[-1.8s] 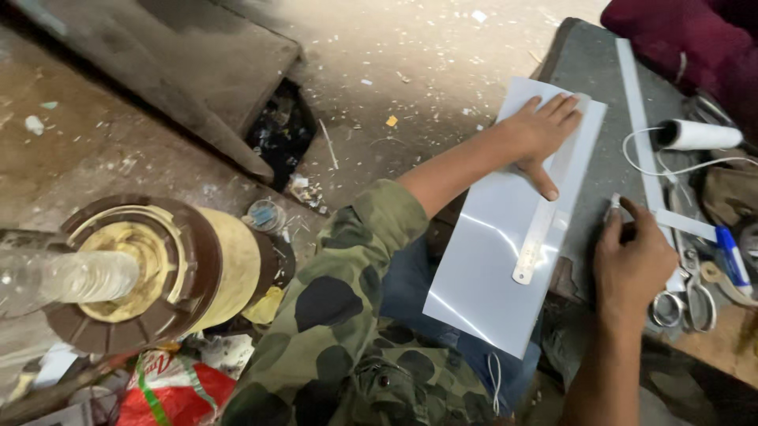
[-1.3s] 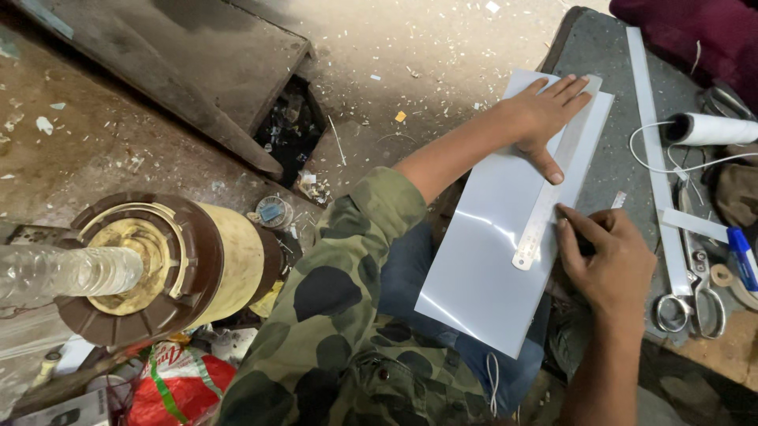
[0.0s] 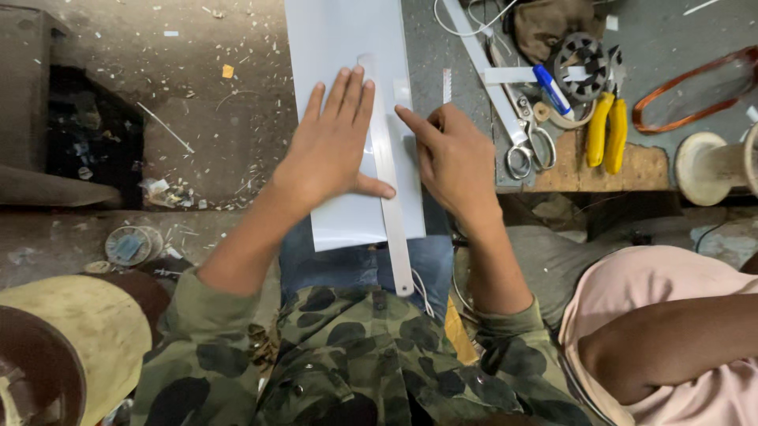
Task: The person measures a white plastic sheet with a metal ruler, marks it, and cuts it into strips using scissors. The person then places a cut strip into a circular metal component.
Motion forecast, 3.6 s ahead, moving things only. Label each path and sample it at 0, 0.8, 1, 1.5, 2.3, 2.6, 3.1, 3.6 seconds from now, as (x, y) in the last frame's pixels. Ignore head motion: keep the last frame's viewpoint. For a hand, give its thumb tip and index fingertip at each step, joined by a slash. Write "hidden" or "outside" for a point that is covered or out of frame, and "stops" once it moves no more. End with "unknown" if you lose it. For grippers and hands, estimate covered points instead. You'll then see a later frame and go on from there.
white plastic sheet: (355, 95) (352, 48) (348, 56) (357, 56) stops
metal ruler: (386, 178) (386, 125) (385, 125) (391, 96) (389, 92) (389, 95) (389, 102) (387, 104)
small white plastic piece: (403, 92) (395, 6) (392, 10) (391, 15) stops
left hand: (390, 203)/(364, 83) (381, 131)/(363, 11) (383, 132)/(367, 13) (396, 123)/(372, 16) (395, 122)/(370, 20) (393, 123)/(370, 22) (391, 130)/(371, 24) (389, 131)/(370, 22)
right hand: (422, 136)/(401, 107) (416, 52)/(394, 11) (409, 53)/(392, 13) (405, 58)/(394, 18) stops

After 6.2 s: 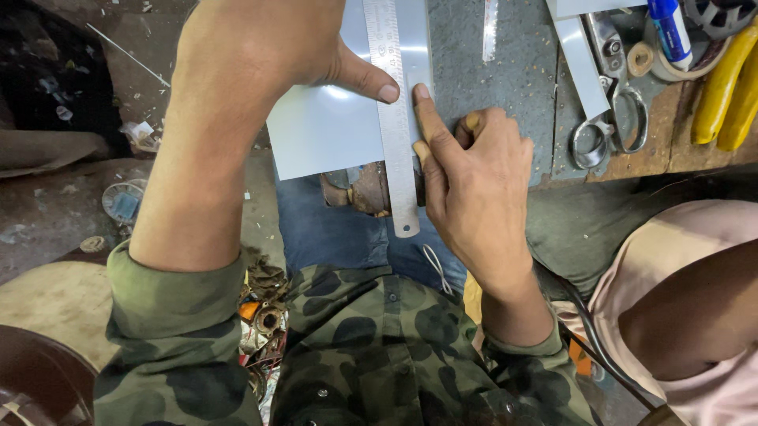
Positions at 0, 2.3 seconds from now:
small white plastic piece: (420, 85) (452, 170)
right hand: (425, 150)/(419, 93) (479, 163)/(498, 132)

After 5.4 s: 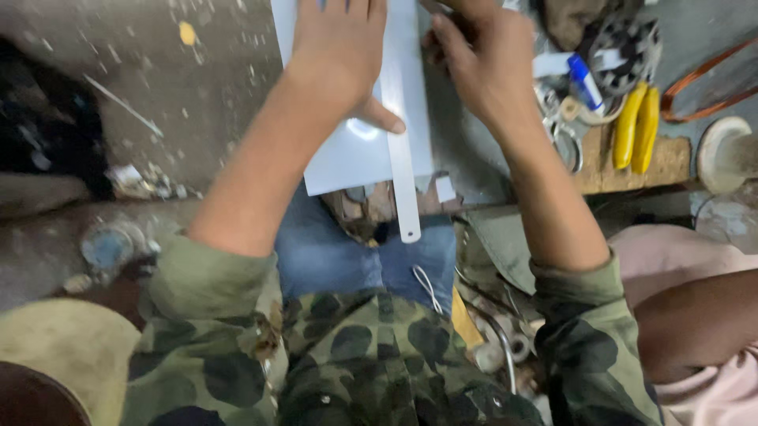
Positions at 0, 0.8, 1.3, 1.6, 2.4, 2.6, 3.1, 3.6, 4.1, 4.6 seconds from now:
white plastic sheet: hidden (353, 45) (374, 60) (373, 62) outside outside outside (432, 234) (354, 237) (300, 278)
metal ruler: hidden (399, 119) (410, 112) (406, 115) (410, 101) (414, 93) (433, 140) (445, 90) stops
right hand: (442, 22)/outside outside (444, 142)/(435, 129) (439, 183)/(433, 165) (451, 146)/(468, 149) (510, 87)/(525, 77) (705, 121)/(721, 97) (617, 272)/(610, 277) (552, 283)/(568, 277) (504, 277)/(533, 273)

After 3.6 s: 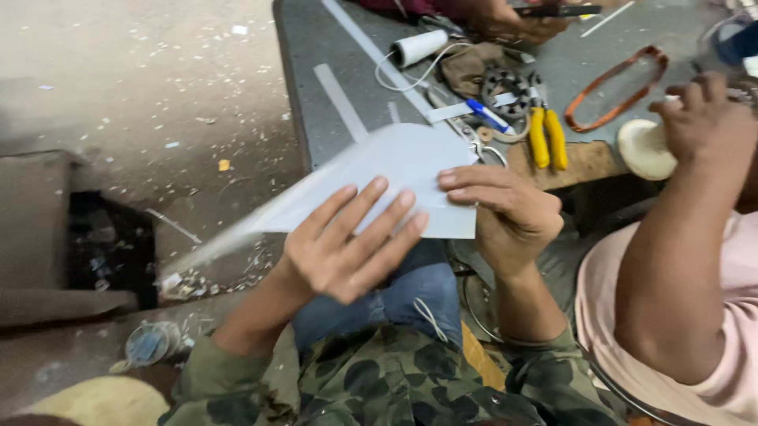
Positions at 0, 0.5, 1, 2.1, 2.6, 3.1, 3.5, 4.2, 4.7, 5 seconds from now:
white plastic sheet: (349, 189) (308, 204) (280, 234) (405, 173) (418, 142) (305, 186) (218, 220) (276, 174) (375, 162) (371, 172)
metal scissors: (474, 140) (474, 140) (474, 140) (474, 140) (474, 140) (474, 140) (474, 140) (485, 164) (513, 245) (414, 240)
left hand: (405, 230)/(421, 213) (400, 243)/(423, 219) (401, 230)/(400, 215) (317, 247)/(313, 240) (312, 266)/(305, 259) (253, 258)/(277, 240) (251, 265)/(252, 246) (343, 266)/(340, 236) (378, 228)/(386, 203) (394, 249)/(392, 225)
right hand: (470, 190)/(458, 188) (443, 215)/(449, 206) (419, 226)/(423, 206) (454, 50)/(452, 56) unknown

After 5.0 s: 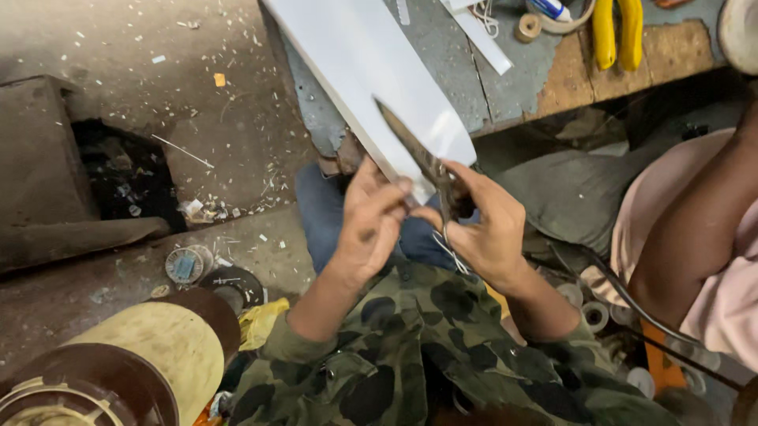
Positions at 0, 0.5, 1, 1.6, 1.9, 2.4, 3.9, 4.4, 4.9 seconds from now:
white plastic sheet: (367, 77) (389, 129) (407, 141) (400, 144) (406, 142) (398, 150) (373, 146) (369, 149) (379, 142)
metal scissors: (426, 166) (460, 271) (439, 263) (436, 264) (435, 262) (431, 264) (435, 264) (440, 265) (443, 262)
left hand: (400, 180)/(399, 147) (406, 220)/(392, 178) (398, 221)/(390, 186) (390, 219)/(384, 183) (390, 220)/(386, 186) (389, 220)/(384, 187) (385, 218)/(381, 193) (392, 224)/(383, 193) (399, 228)/(389, 193)
right hand: (421, 225)/(452, 169) (459, 326)/(453, 254) (457, 312)/(428, 255) (450, 316)/(433, 247) (448, 315)/(436, 249) (443, 314)/(429, 251) (451, 311)/(428, 251) stops

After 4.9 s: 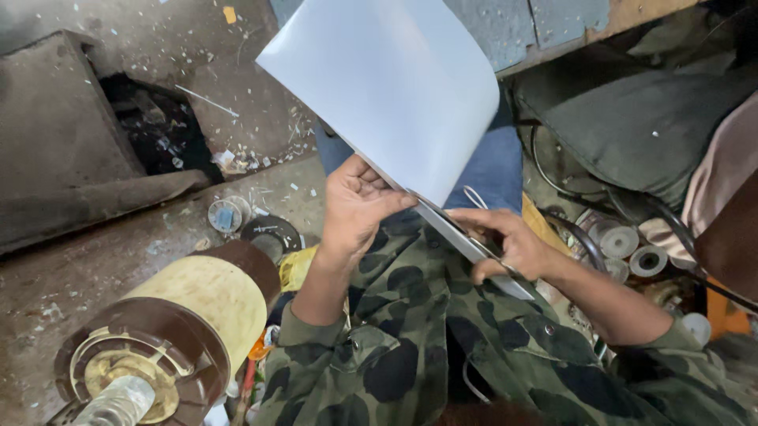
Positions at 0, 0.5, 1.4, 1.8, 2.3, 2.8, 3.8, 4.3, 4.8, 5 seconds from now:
white plastic sheet: (391, 89) (403, 74) (457, 90) (478, 99) (477, 119) (479, 140) outside stops
metal scissors: (462, 233) (462, 222) (466, 215) (466, 210) (467, 202) (476, 203) outside outside stops
long white plastic strip: hidden hidden hidden hidden (485, 249) (487, 257) (427, 46) (367, 174) (478, 176) (434, 211)
left hand: (410, 198)/(398, 158) (415, 190)/(403, 143) (418, 187)/(401, 129) (418, 187)/(397, 118) (421, 182)/(401, 107) (424, 171)/(412, 100) outside (241, 190)/(232, 183) (270, 209)/(266, 198) (304, 196)/(300, 175)
right hand: (470, 282)/(448, 214) (478, 277)/(451, 204) (481, 272)/(452, 194) (481, 268)/(456, 190) (479, 263)/(457, 184) (478, 260)/(464, 180) outside (362, 318)/(213, 300) (257, 318)/(143, 252) (290, 228)/(265, 184)

